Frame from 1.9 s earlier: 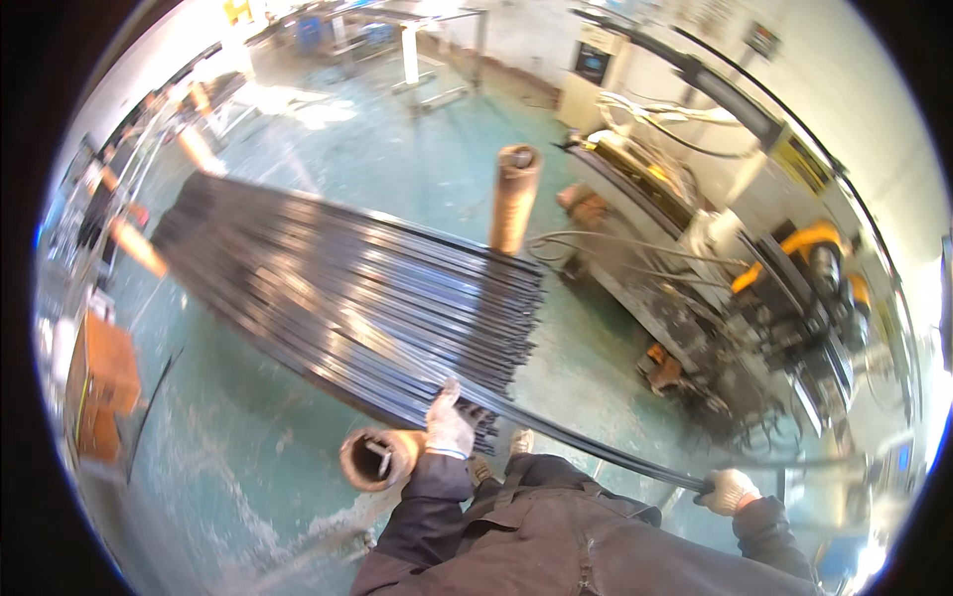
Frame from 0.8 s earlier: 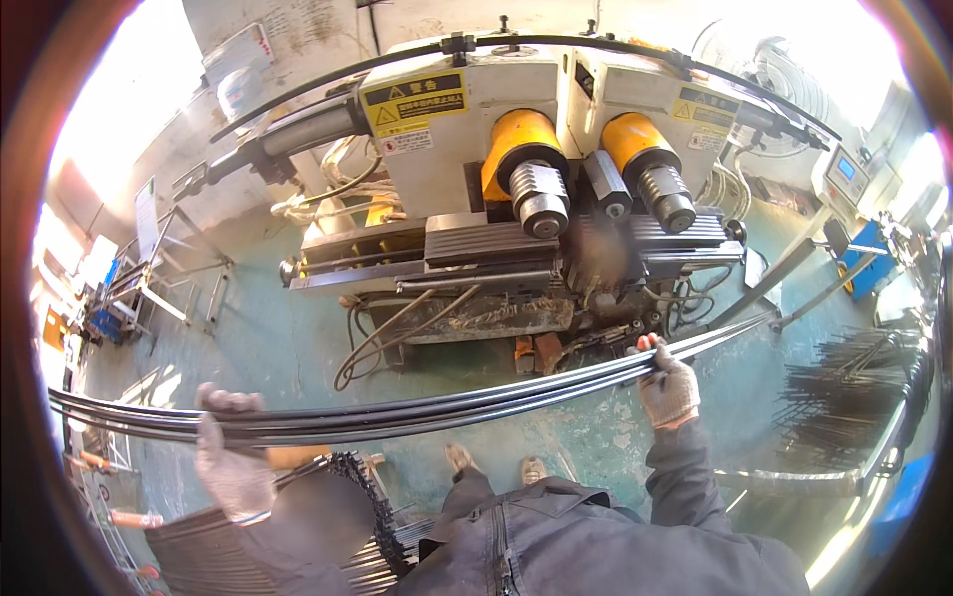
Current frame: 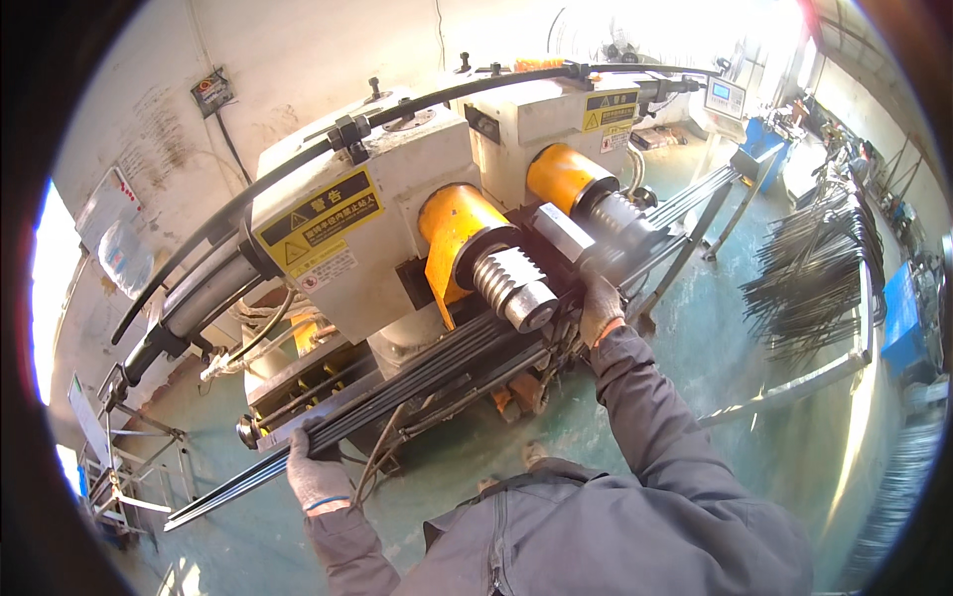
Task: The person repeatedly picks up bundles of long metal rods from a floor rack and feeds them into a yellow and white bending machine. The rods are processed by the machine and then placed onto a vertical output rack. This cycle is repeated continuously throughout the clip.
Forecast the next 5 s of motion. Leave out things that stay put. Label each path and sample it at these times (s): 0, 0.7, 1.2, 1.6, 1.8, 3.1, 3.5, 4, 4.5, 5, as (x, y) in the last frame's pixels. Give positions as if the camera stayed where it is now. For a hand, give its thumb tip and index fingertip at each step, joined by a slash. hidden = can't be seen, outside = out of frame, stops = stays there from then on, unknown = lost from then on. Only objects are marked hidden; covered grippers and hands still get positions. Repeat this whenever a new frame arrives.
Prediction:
bundle of long dark metal rods: (554, 308) (553, 303) (552, 305) (559, 300) (564, 289) (477, 320) (570, 283) (572, 305) (554, 297) (530, 294)
left hand: (294, 429)/(304, 422) (277, 429)/(286, 417) (306, 419)/(318, 407) (291, 428)/(302, 414) (328, 414)/(342, 398) (179, 509)/(190, 494) (273, 501)/(282, 487) (379, 450)/(370, 444) (330, 463)/(336, 451) (307, 424)/(289, 416)
right hand: (581, 266)/(576, 267) (570, 295)/(575, 291) (576, 272)/(561, 296) (609, 322)/(596, 329) (608, 341)/(598, 348) (583, 429)/(583, 439) (594, 414)/(595, 412) (596, 383)/(598, 394) (603, 311)/(597, 307) (589, 260)/(572, 264)

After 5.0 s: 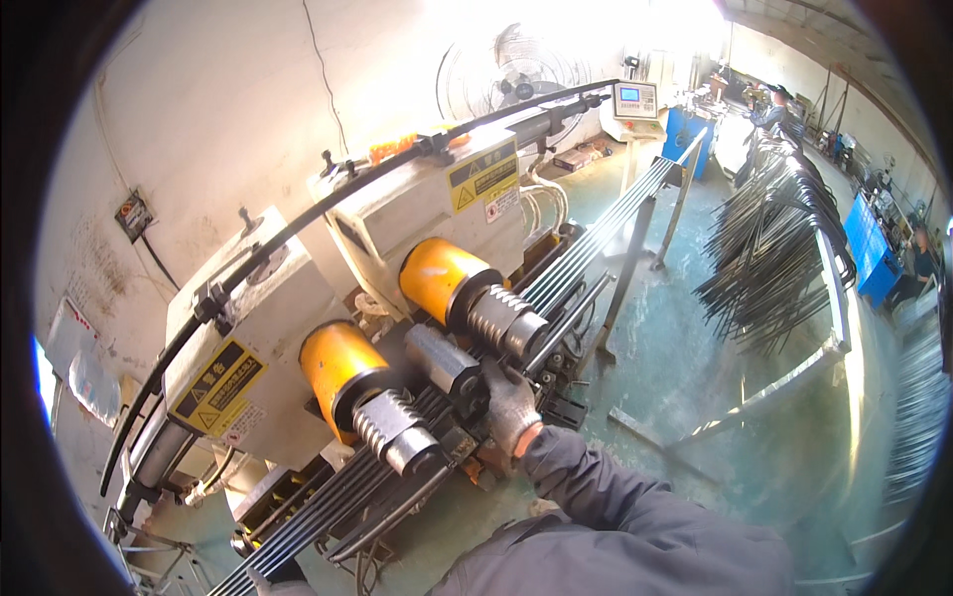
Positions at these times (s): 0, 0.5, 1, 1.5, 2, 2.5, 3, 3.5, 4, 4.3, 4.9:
bundle of long dark metal rods: (441, 402) (437, 411) (434, 413) (434, 415) (433, 410) (431, 414) (444, 417) (465, 407) (492, 406) (493, 400) (536, 466)
left hand: (269, 558)/(256, 551) (153, 521)/(145, 500) (149, 373)/(141, 356) (214, 292)/(206, 268) (213, 291)/(205, 269) (216, 291)/(203, 267) (173, 284)/(159, 260) (223, 375)/(219, 313) (221, 331)/(218, 303) (224, 325)/(216, 297) outside
right hand: (489, 359)/(475, 363) (475, 355)/(467, 351) (464, 352)/(461, 339) (464, 371)/(455, 348) (464, 358)/(457, 349) (461, 358)/(459, 342) (459, 371)/(459, 350) (482, 377)/(476, 374) (485, 372)/(475, 376) (481, 374)/(472, 375) (496, 434)/(486, 426)

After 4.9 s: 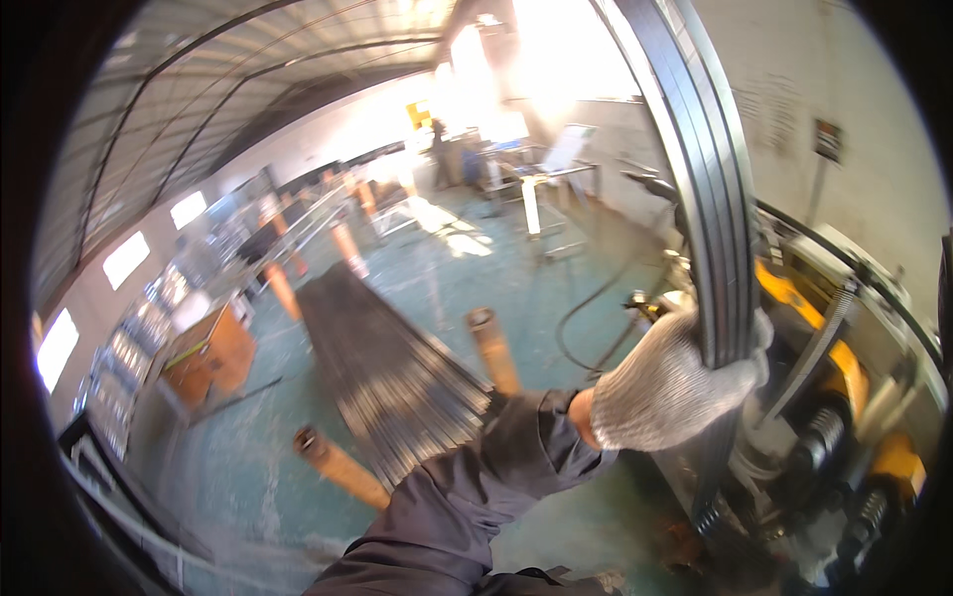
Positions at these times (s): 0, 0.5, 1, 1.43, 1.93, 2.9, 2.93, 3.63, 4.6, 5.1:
bundle of long dark metal rods: (752, 559) (526, 530) (179, 487) hidden hidden hidden hidden hidden hidden hidden
bundle of long dark metal rods: hidden hidden hidden hidden hidden (373, 410) (373, 408) (377, 392) (513, 499) (695, 508)
left hand: (751, 375)/(762, 340) (279, 509)/(271, 494) (148, 556)/(144, 552) unknown
right hand: (777, 531)/(781, 523) (600, 462)/(601, 453) (191, 416)/(198, 415) unknown

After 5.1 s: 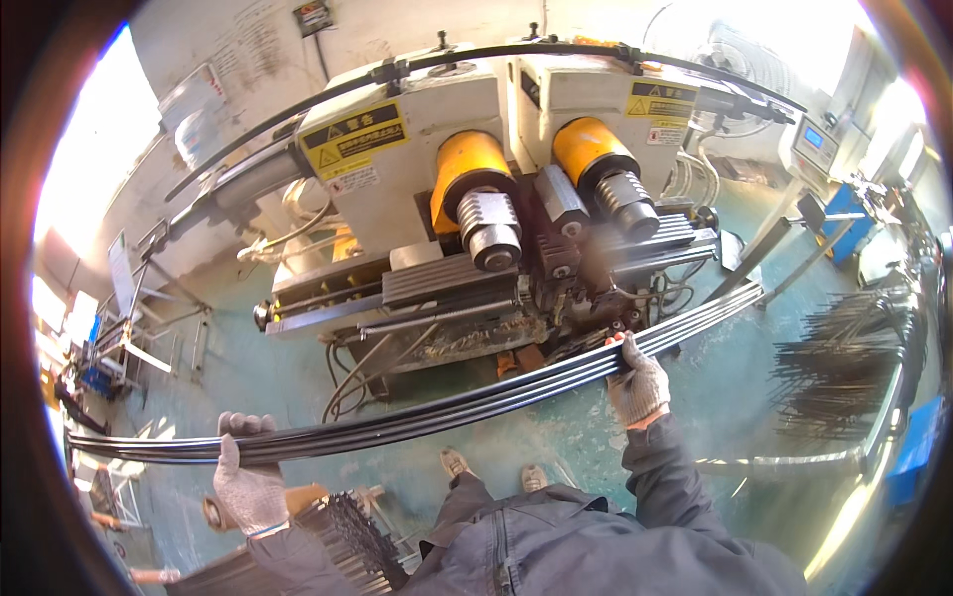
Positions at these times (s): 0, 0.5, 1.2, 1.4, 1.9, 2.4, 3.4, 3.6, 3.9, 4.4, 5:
bundle of long dark metal rods: (484, 399) (545, 267) (557, 267) (553, 265) (552, 290) (574, 239) (531, 274) (576, 282) (641, 295) (561, 311) (537, 251)
left hand: (228, 437)/(232, 416) (277, 328)/(292, 326) (271, 309)/(285, 305) (307, 297)/(324, 294) (282, 307)/(298, 300) (315, 306)/(331, 295) (180, 343)/(194, 341) (173, 356)/(188, 348) (223, 391)/(243, 391) (319, 348)/(336, 339) (309, 296)/(323, 292)
right hand: (631, 339)/(627, 333) (607, 247)/(597, 242) (589, 255)/(578, 262) (594, 250)/(574, 262) (603, 309)/(591, 317) (588, 344)/(585, 350) (574, 448)/(576, 456) (554, 417)/(551, 429) (556, 395)/(555, 410) (581, 363)/(584, 375) (585, 257)/(581, 255)

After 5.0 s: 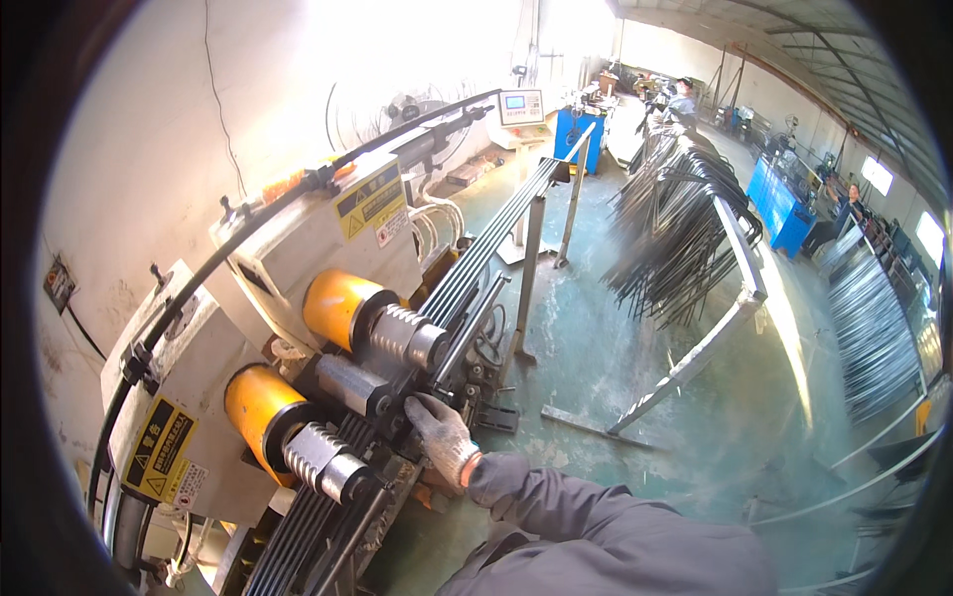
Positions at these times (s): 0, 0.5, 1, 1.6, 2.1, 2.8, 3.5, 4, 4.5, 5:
bundle of long dark metal rods: (369, 425) (360, 435) (359, 431) (366, 430) (367, 432) (370, 429) (366, 438) (379, 424) (381, 417) (405, 424)
left hand: outside/(260, 586) outside (117, 533)/(116, 517) (131, 363)/(138, 353) (140, 363)/(143, 344) (150, 351)/(136, 325) (130, 378)/(132, 369) (142, 400)/(122, 353) (144, 398)/(122, 361) (163, 453)/(145, 422)
right hand: (409, 401)/(403, 397) (392, 384)/(382, 394) (375, 378)/(371, 376) (371, 374)/(369, 364) (371, 372)/(370, 366) (368, 372)/(363, 370) (373, 389)/(371, 379) (377, 392)/(374, 378) (377, 391)/(372, 386) (411, 402)/(396, 385)

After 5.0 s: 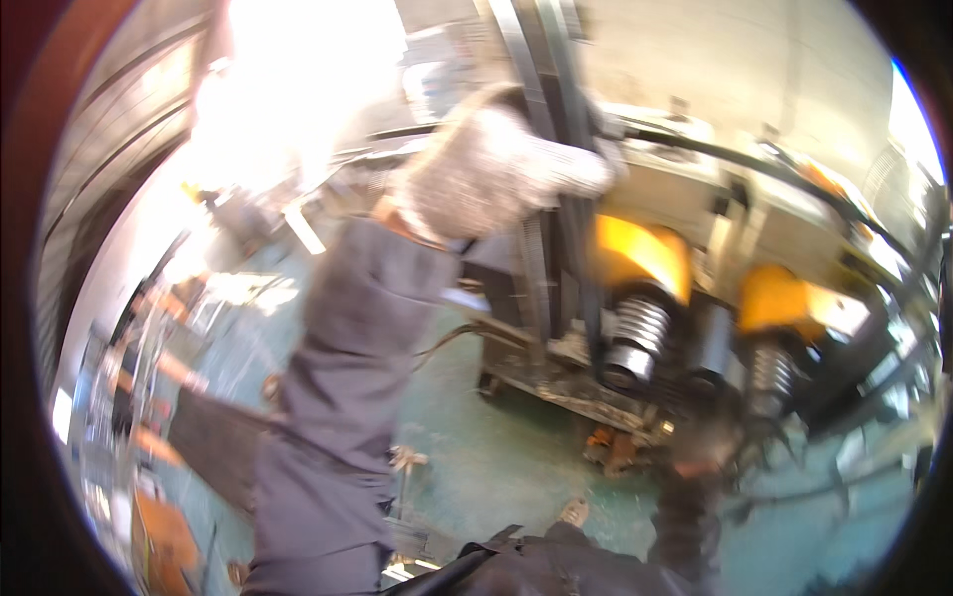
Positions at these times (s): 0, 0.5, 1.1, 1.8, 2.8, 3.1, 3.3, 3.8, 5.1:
bundle of long dark metal rods: (685, 417) (546, 566) outside hidden hidden hidden hidden hidden hidden
bundle of long dark metal rods: hidden hidden hidden hidden hidden (263, 482) (265, 484) (253, 472) (397, 515)
left hand: (575, 187)/(587, 159) (273, 533)/(253, 509) unknown
right hand: (700, 414)/(713, 393) (619, 483)/(624, 472) (285, 595)/(288, 588) unknown

